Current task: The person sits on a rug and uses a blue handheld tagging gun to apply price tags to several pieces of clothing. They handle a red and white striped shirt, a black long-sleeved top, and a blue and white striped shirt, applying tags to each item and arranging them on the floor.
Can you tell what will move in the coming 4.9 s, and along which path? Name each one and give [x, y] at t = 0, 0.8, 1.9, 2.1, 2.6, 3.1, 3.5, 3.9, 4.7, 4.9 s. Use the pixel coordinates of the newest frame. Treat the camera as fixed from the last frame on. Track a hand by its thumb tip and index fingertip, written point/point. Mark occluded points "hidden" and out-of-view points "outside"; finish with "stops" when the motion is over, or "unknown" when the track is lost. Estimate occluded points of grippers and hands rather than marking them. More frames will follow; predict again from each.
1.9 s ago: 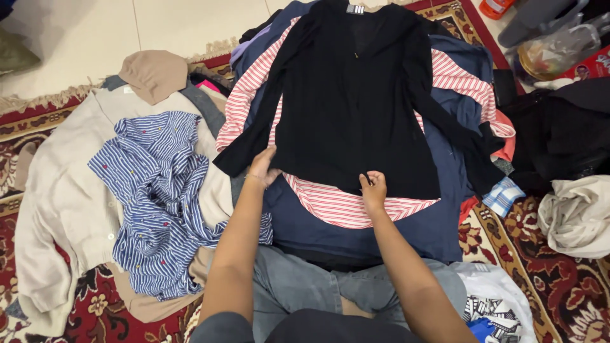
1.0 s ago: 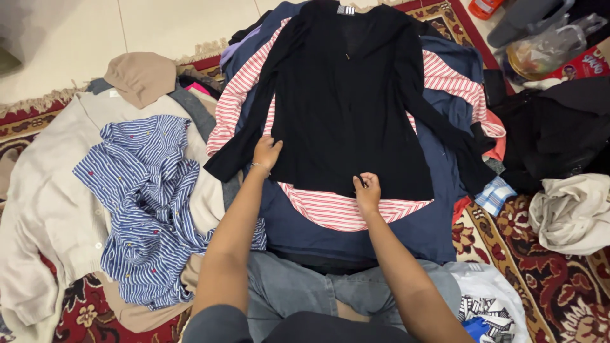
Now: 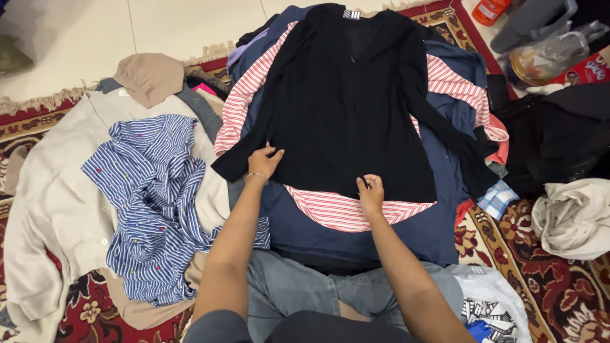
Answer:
left hand: [283, 152]/[275, 149] [255, 159]/[262, 162] [243, 143]/[242, 143] [253, 144]/[245, 144] [253, 161]/[250, 146] [290, 149]/[282, 135] [254, 139]/[246, 126] [254, 151]/[261, 148] [240, 139]/[239, 137] [250, 138]/[250, 137]
right hand: [359, 179]/[366, 177] [357, 183]/[364, 181] [358, 184]/[364, 181] [357, 183]/[363, 181] [357, 184]/[364, 181] [358, 185]/[363, 182] [350, 185]/[354, 182] [345, 186]/[349, 179] [345, 195]/[347, 187] [344, 194]/[346, 187]

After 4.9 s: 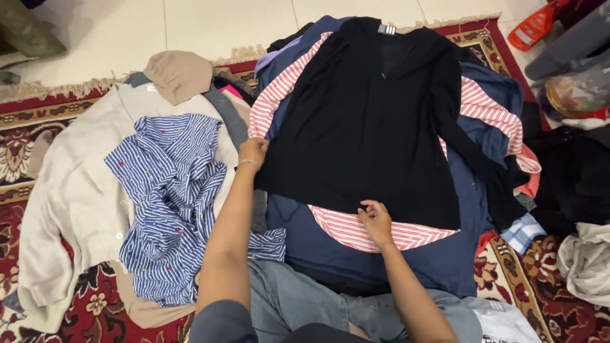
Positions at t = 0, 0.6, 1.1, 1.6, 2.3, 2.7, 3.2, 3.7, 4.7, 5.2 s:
left hand: [268, 144]/[268, 143] [280, 150]/[281, 148] [233, 98]/[231, 98] [305, 143]/[293, 130] [297, 166]/[286, 148] [295, 166]/[284, 149] [295, 168]/[285, 150] [305, 181]/[292, 159] [300, 187]/[286, 165] [301, 204]/[289, 180]
right hand: [359, 211]/[361, 204] [359, 209]/[361, 202] [358, 208]/[361, 202] [361, 207]/[363, 201] [485, 175]/[488, 176] [445, 198]/[444, 199] [452, 191]/[455, 188] [462, 185]/[462, 175] [490, 276]/[485, 272] [486, 327]/[487, 334]

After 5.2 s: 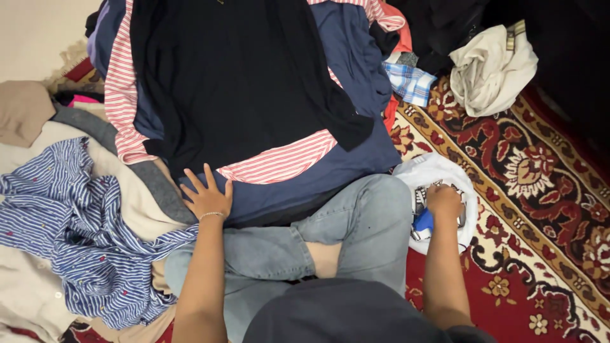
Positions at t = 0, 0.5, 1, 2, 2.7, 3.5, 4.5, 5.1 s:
blue and white striped shirt: [81, 233] [81, 233] [81, 233] [81, 233] [117, 233] [129, 215] [203, 197] [244, 103]
left hand: [229, 182]/[205, 167] [234, 186]/[208, 174] [235, 188]/[209, 175] [189, 236]/[187, 227] [120, 261]/[107, 271] outside/[34, 310] [117, 213]/[123, 214] [71, 167]/[64, 138]
right hand: [432, 188]/[436, 193] [295, 177]/[297, 155] [265, 197]/[263, 172] outside [153, 225]/[162, 204] [258, 100]/[230, 115] [283, 136]/[286, 130] [380, 42]/[375, 26]

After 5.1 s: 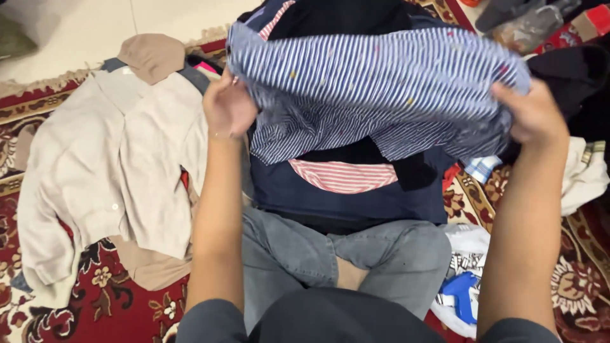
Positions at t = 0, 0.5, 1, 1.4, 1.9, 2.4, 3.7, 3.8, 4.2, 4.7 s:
blue and white striped shirt: [372, 91] [343, 157] [330, 185] [321, 205] [326, 221] [328, 214] [326, 204] stops
blue tagging gun: [461, 292] [461, 292] [461, 292] [461, 292] [461, 292] [461, 292] [489, 272] [486, 274] [482, 278] [535, 303]
left hand: [229, 81]/[239, 58] [253, 175]/[249, 175] [226, 213]/[225, 218] [217, 255]/[213, 263] [222, 216]/[220, 224] [295, 202]/[282, 199] [472, 238]/[487, 236] [485, 254]/[501, 252] [484, 259]/[485, 249] [469, 265]/[472, 261]
right hand: [497, 91]/[495, 79] [423, 210]/[427, 192] [423, 252]/[425, 237] [422, 278]/[425, 262] [430, 241]/[437, 241] [371, 220]/[370, 209] [501, 267]/[512, 262] [497, 281]/[509, 275] [474, 292]/[495, 284] [529, 304]/[542, 296]

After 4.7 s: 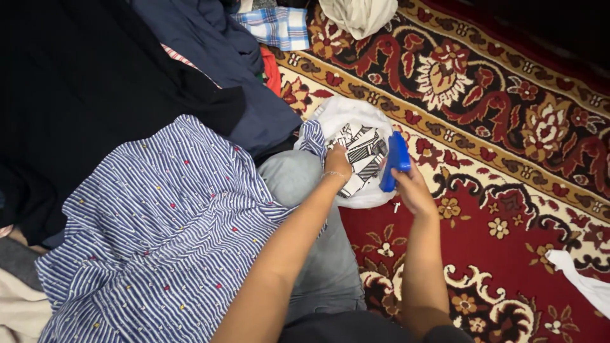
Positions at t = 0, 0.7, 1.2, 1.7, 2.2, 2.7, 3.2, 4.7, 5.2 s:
blue and white striped shirt: [167, 238] [167, 238] [167, 238] [167, 238] [167, 238] [167, 238] [167, 238] [187, 239] [174, 252]
blue tagging gun: [396, 160] [383, 174] [372, 173] [272, 189] [184, 229] [169, 243] [179, 244] [199, 231] [197, 233]
black and white price tag: hidden hidden [335, 138] [249, 161] [164, 213] [151, 236] [172, 242] [187, 231] [185, 233]
left hand: [343, 160]/[344, 153] [345, 156]/[346, 148] [332, 140]/[336, 123] [241, 160]/[233, 150] [160, 211]/[151, 205] [149, 235]/[143, 226] [160, 234]/[158, 227] [134, 269]/[132, 261] [115, 268]/[109, 262]
right hand: [390, 169]/[397, 149] [369, 176]/[376, 169] [354, 179]/[358, 165] [267, 198]/[263, 183] [187, 239]/[185, 225] [169, 252]/[170, 230] [173, 254]/[180, 225] [203, 231]/[192, 229] [197, 233]/[190, 229]

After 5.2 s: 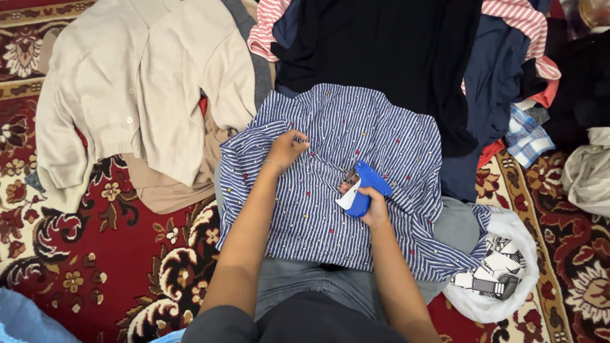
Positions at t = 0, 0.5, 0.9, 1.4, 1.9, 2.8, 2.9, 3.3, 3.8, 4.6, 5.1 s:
left hand: [307, 147]/[306, 140] [298, 160]/[307, 148] [298, 158]/[307, 146] [302, 157]/[306, 157] [299, 163]/[311, 153] [306, 153]/[312, 149] [306, 153]/[312, 150] [308, 149]/[312, 147] [305, 159]/[312, 149] [307, 150]/[311, 149] [298, 136]/[302, 137]

